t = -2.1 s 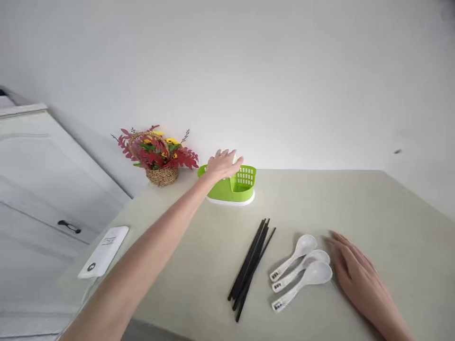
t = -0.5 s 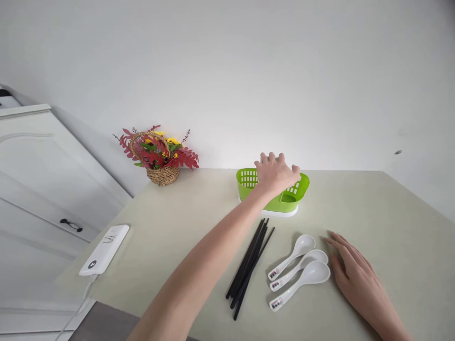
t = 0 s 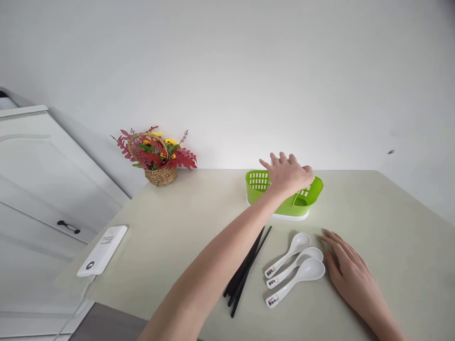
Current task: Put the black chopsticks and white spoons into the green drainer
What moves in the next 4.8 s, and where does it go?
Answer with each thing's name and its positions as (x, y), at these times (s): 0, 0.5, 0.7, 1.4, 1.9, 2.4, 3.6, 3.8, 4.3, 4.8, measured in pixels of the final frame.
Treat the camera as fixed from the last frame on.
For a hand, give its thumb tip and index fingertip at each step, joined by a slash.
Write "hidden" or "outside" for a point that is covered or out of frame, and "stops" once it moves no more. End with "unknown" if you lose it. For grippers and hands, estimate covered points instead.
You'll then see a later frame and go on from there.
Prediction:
green drainer: (284, 196) (294, 199) stops
pair of black chopsticks: (243, 256) (243, 256) (243, 256) (243, 256) (243, 256) (246, 257) (243, 252) (242, 253) (227, 250) (219, 249)
left hand: (307, 166)/(293, 156) (317, 171)/(305, 158) (321, 174)/(307, 160) (271, 173)/(274, 168) (239, 261)/(238, 260) (238, 270)/(237, 265) (237, 268)/(237, 262) (237, 268)/(237, 262) (221, 262)/(221, 258) (215, 260)/(210, 259)

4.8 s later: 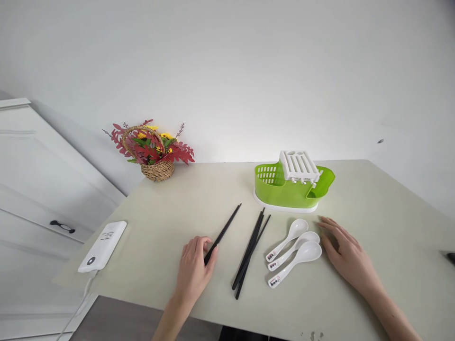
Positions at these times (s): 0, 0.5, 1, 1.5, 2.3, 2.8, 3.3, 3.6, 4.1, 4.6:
left hand: (216, 249)/(212, 248) (215, 249)/(214, 248) (216, 251)/(216, 246) (216, 252)/(216, 245) (216, 255)/(226, 235) (221, 255)/(219, 237) (212, 249)/(212, 238) (212, 243)/(216, 228) (213, 240)/(218, 232) (211, 239)/(216, 238)

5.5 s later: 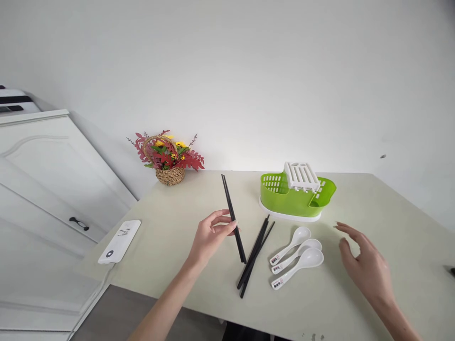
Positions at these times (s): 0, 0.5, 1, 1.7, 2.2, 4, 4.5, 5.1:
pair of black chopsticks: (233, 219) (245, 228) (248, 247) (251, 252) (232, 174) (279, 171) stops
pair of black chopsticks: (255, 259) (255, 259) (255, 259) (255, 259) (255, 259) (255, 259) (255, 259) (254, 248)
left hand: (238, 221)/(232, 213) (254, 235)/(250, 229) (235, 230)/(238, 230) (237, 234)/(239, 237) (229, 165)/(222, 164) (255, 159)/(251, 162) (255, 232)/(251, 240) (247, 257)/(244, 257)
right hand: (342, 239)/(336, 227) (264, 264)/(259, 282) (269, 278)/(263, 291) (277, 292)/(267, 294) (336, 289)/(318, 275) unknown

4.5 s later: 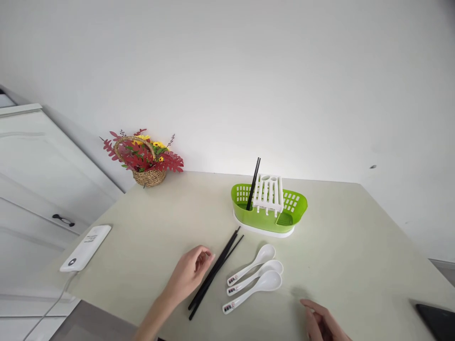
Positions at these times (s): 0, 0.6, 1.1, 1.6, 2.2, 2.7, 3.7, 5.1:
pair of black chopsticks: (215, 268) (216, 265) (215, 265) (213, 269) (210, 260) (209, 262) (198, 258) (198, 254)
pair of black chopsticks: (215, 275) (216, 269) (211, 274) (203, 284) (191, 283) stops
left hand: (214, 257)/(211, 262) (204, 281)/(202, 280) (203, 283)/(199, 286) (199, 283)/(196, 289) (193, 277)/(190, 285) (196, 276)/(192, 282) (182, 267)/(181, 270) (174, 274)/(179, 290)

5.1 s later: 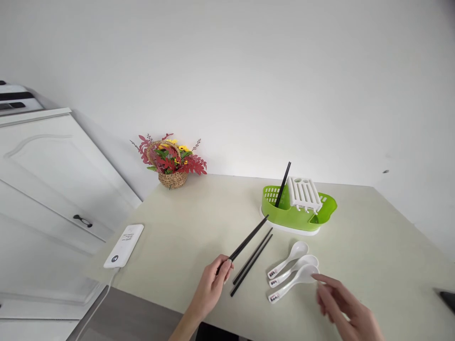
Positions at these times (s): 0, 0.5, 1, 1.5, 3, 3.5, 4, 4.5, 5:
pair of black chopsticks: (244, 244) (237, 256) (229, 259) (228, 264) (275, 187) stops
pair of black chopsticks: (252, 261) (252, 261) (252, 261) (252, 261) (252, 261) (252, 261) (251, 262) (246, 267) (239, 265)
left hand: (228, 261)/(231, 276) (232, 270)/(238, 277) (231, 272)/(234, 281) (231, 273)/(234, 278) (226, 268)/(229, 279) (227, 267)/(229, 279) (228, 269)/(229, 280) (227, 269)/(230, 275) (228, 282)/(236, 292)
right hand: (313, 287)/(304, 274) (237, 251)/(232, 260) (224, 258)/(225, 270) (224, 259)/(225, 262) (276, 168)/(282, 175) (272, 189)/(270, 194) (280, 240)/(269, 239) (268, 239)/(268, 243) (249, 251)/(256, 256)

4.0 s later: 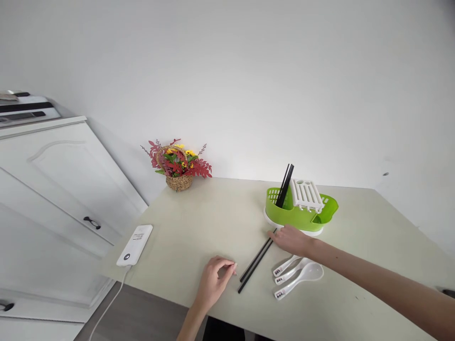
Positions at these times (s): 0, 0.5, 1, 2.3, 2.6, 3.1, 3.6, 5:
pair of black chopsticks: (257, 260) (252, 264) (246, 259) (242, 302) (239, 313) (227, 304) (224, 287) (265, 181)
left hand: (235, 264)/(237, 275) (235, 264)/(238, 270) (237, 276)/(244, 286) (244, 292)/(247, 287) (243, 294)/(246, 291) (239, 288)/(241, 293) (237, 285)/(241, 287) unknown
right hand: (285, 238)/(274, 238) (273, 237)/(274, 242) (256, 244)/(263, 250) (248, 291)/(251, 300) (251, 296)/(255, 309) (242, 290)/(248, 304) (231, 278)/(236, 290) (273, 169)/(278, 174)

